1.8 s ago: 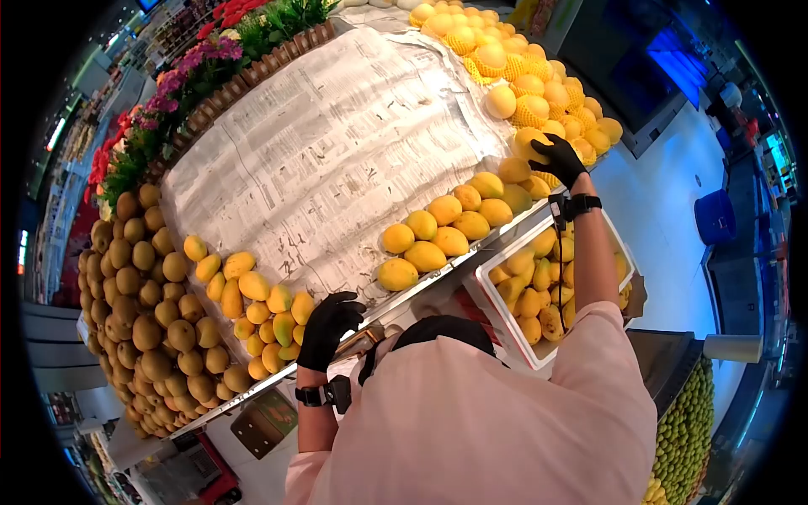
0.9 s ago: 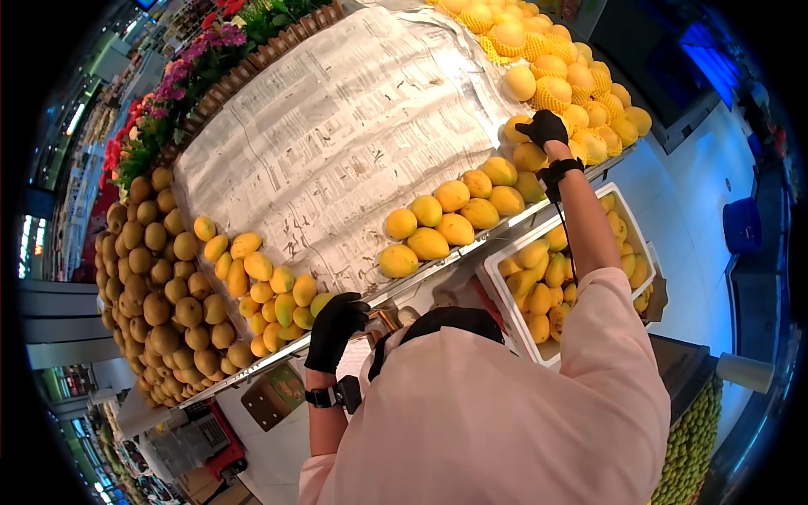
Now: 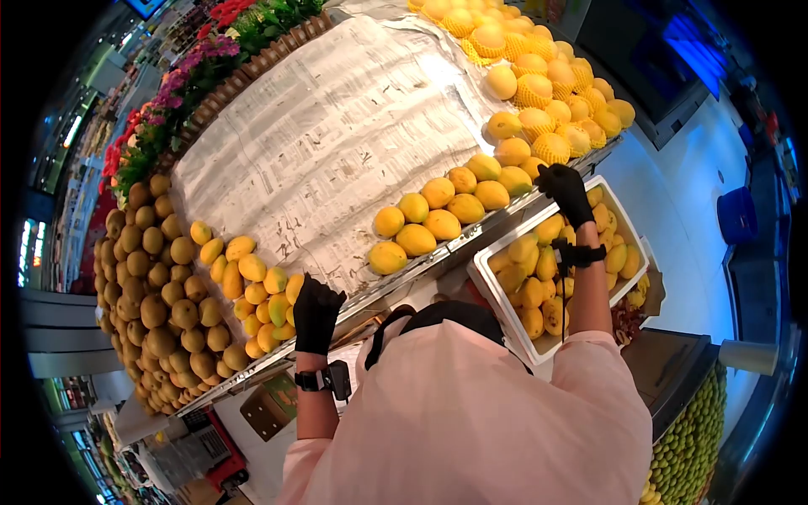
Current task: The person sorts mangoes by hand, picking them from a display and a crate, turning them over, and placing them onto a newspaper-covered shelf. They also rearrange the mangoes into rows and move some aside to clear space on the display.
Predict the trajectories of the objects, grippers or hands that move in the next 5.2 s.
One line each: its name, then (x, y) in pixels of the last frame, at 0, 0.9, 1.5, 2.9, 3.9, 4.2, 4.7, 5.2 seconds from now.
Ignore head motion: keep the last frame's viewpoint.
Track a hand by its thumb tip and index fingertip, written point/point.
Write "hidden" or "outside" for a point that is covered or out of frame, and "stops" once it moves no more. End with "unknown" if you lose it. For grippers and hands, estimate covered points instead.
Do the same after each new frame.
plump yellow mango: (201, 232) (201, 232) (201, 232) (201, 232) (202, 229) (183, 240) (232, 273) (262, 248)
left hand: (339, 287)/(333, 300) (285, 323)/(293, 336) (264, 345)/(273, 358) (222, 340)/(227, 345) (232, 350)/(236, 350) (227, 331)/(235, 330) (225, 280)/(238, 267) (249, 252)/(276, 246)
right hand: (540, 167)/(540, 180) (469, 214)/(468, 223) (449, 207)/(452, 219) (242, 219)/(243, 219) (198, 236)/(208, 224) (180, 238)/(186, 227) (245, 274)/(236, 252) (282, 244)/(285, 234)

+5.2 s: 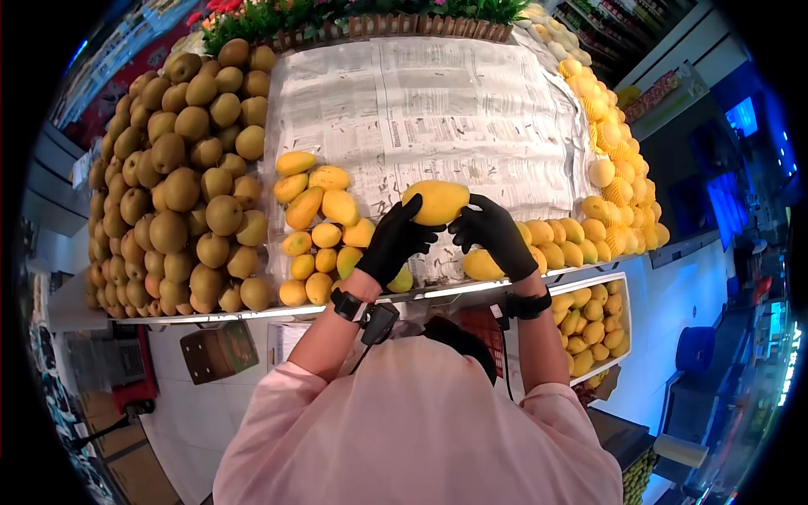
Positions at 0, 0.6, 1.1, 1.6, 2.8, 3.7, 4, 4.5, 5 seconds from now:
plump yellow mango: (436, 202) (454, 216) (457, 226) (458, 224) (586, 226) (580, 209) stops
left hand: (415, 197)/(432, 206) (445, 234)/(428, 181) (442, 244)/(437, 202) (444, 242)/(440, 208) (487, 229)/(498, 256) (444, 252)/(458, 269) (453, 264)/(460, 269) (447, 249)/(454, 265) (442, 254)/(445, 265)
right hand: (467, 212)/(457, 202) (461, 234)/(469, 189) (464, 247)/(471, 204) (473, 249)/(473, 218) (597, 229)/(588, 221) (579, 201)/(582, 209) (579, 204)/(584, 214) (605, 236)/(602, 239) (594, 259)/(582, 268)

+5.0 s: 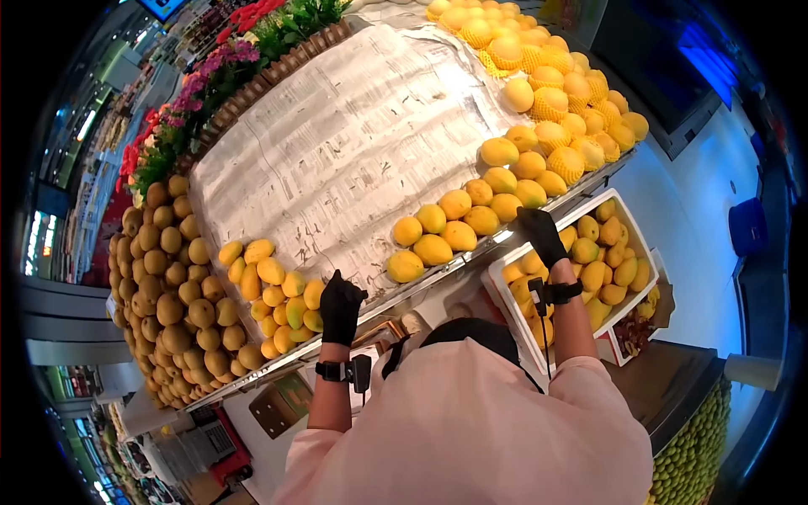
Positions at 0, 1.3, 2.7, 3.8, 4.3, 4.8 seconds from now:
oval golden mango: (230, 254) (230, 254) (233, 248) (248, 252) (301, 280) (301, 296)
left hand: (343, 280)/(349, 289) (294, 318)/(297, 321) (242, 251)/(224, 239) (243, 254)/(257, 243) (296, 283)/(306, 266) (321, 309)/(287, 275)
right hand: (519, 207)/(513, 223) (437, 235)/(439, 249) (409, 260)/(409, 266) (354, 276)/(354, 277) (319, 284)/(321, 263) (314, 301)/(309, 266)

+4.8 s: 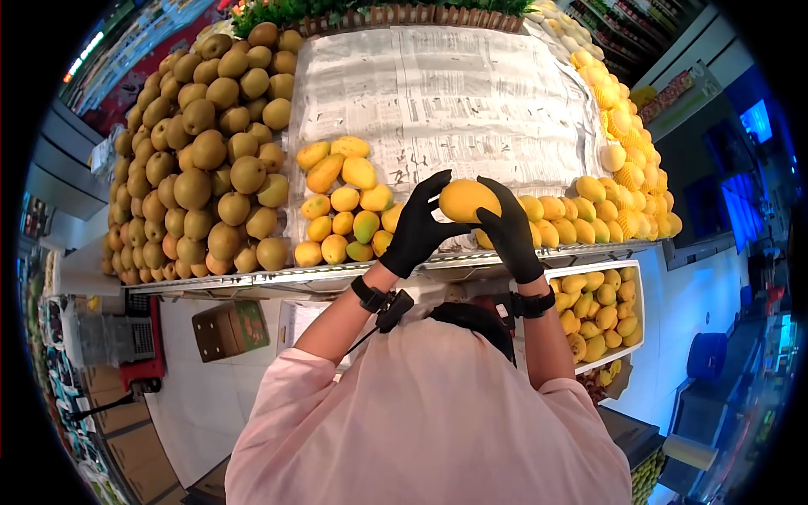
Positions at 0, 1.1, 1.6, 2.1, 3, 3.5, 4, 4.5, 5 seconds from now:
oval golden mango: (470, 201) (464, 217) (500, 234) (592, 195) (573, 188) stops
left hand: (468, 226)/(447, 176) (461, 237)/(455, 201) (485, 255)/(485, 213) (481, 235)/(477, 207) (484, 236)/(481, 217) (472, 226)/(472, 226) (461, 246)/(461, 247) (367, 237)/(373, 243) (337, 254)/(347, 262)
right hand: (476, 213)/(483, 181) (492, 233)/(485, 213) (507, 233)/(502, 224) (588, 193)/(590, 193) (577, 193)/(585, 190) (597, 216)/(592, 218) (568, 224)/(564, 223) (492, 230)/(488, 228) (431, 234)/(429, 224)

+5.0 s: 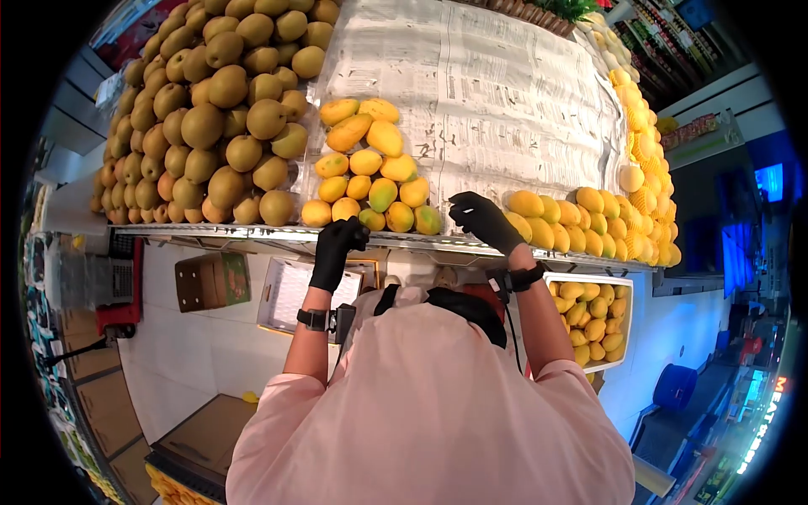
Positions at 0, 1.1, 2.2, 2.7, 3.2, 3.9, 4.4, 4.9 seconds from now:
tapered yellow mango: (385, 138) (381, 133) (430, 156) (467, 191) (489, 198) (554, 197) (571, 248) (603, 215)
left hand: (352, 219)/(361, 229) (330, 242)/(332, 235) (396, 194)/(392, 171) (459, 207)/(453, 169) (484, 211)/(479, 181) (555, 228)/(564, 214) (569, 268)/(571, 229) (524, 255)/(521, 220)
right hand: (454, 216)/(452, 206) (378, 146)/(390, 121) (436, 176)/(438, 142) (472, 215)/(486, 175) (506, 223)/(512, 189) (583, 230)/(576, 214) (595, 252)/(581, 242) (605, 217)/(605, 208)

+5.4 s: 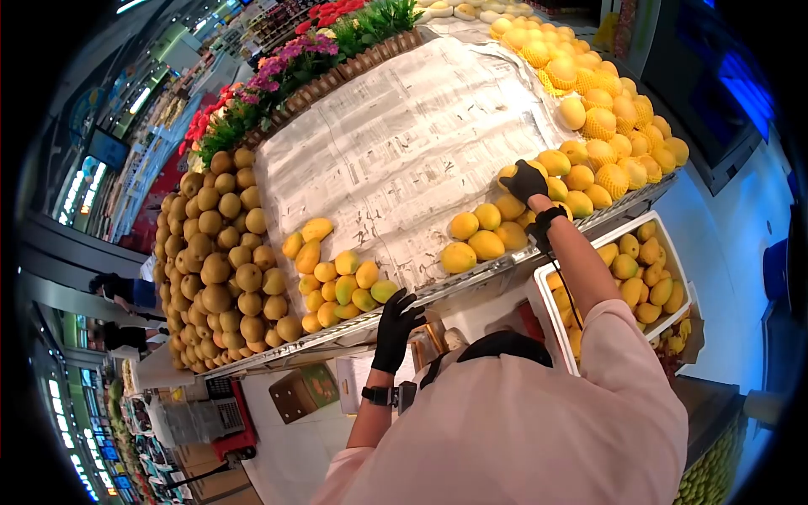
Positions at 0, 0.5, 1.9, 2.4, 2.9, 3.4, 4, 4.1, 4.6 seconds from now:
left hand: (412, 310)/(406, 291) (418, 304)/(417, 288) (417, 285)/(429, 289) (409, 306)/(411, 311) (377, 290)/(376, 290) (315, 288)/(320, 294) (293, 293)/(300, 304) (291, 295)/(300, 306) (290, 312)/(299, 321)
right hand: (501, 180)/(515, 171) (513, 183)/(523, 170) (576, 269)/(572, 272) (550, 268)/(548, 273) (525, 257)/(526, 265) (458, 246)/(450, 242) (377, 237)/(374, 235) (368, 237)/(366, 233) (318, 245)/(319, 238)

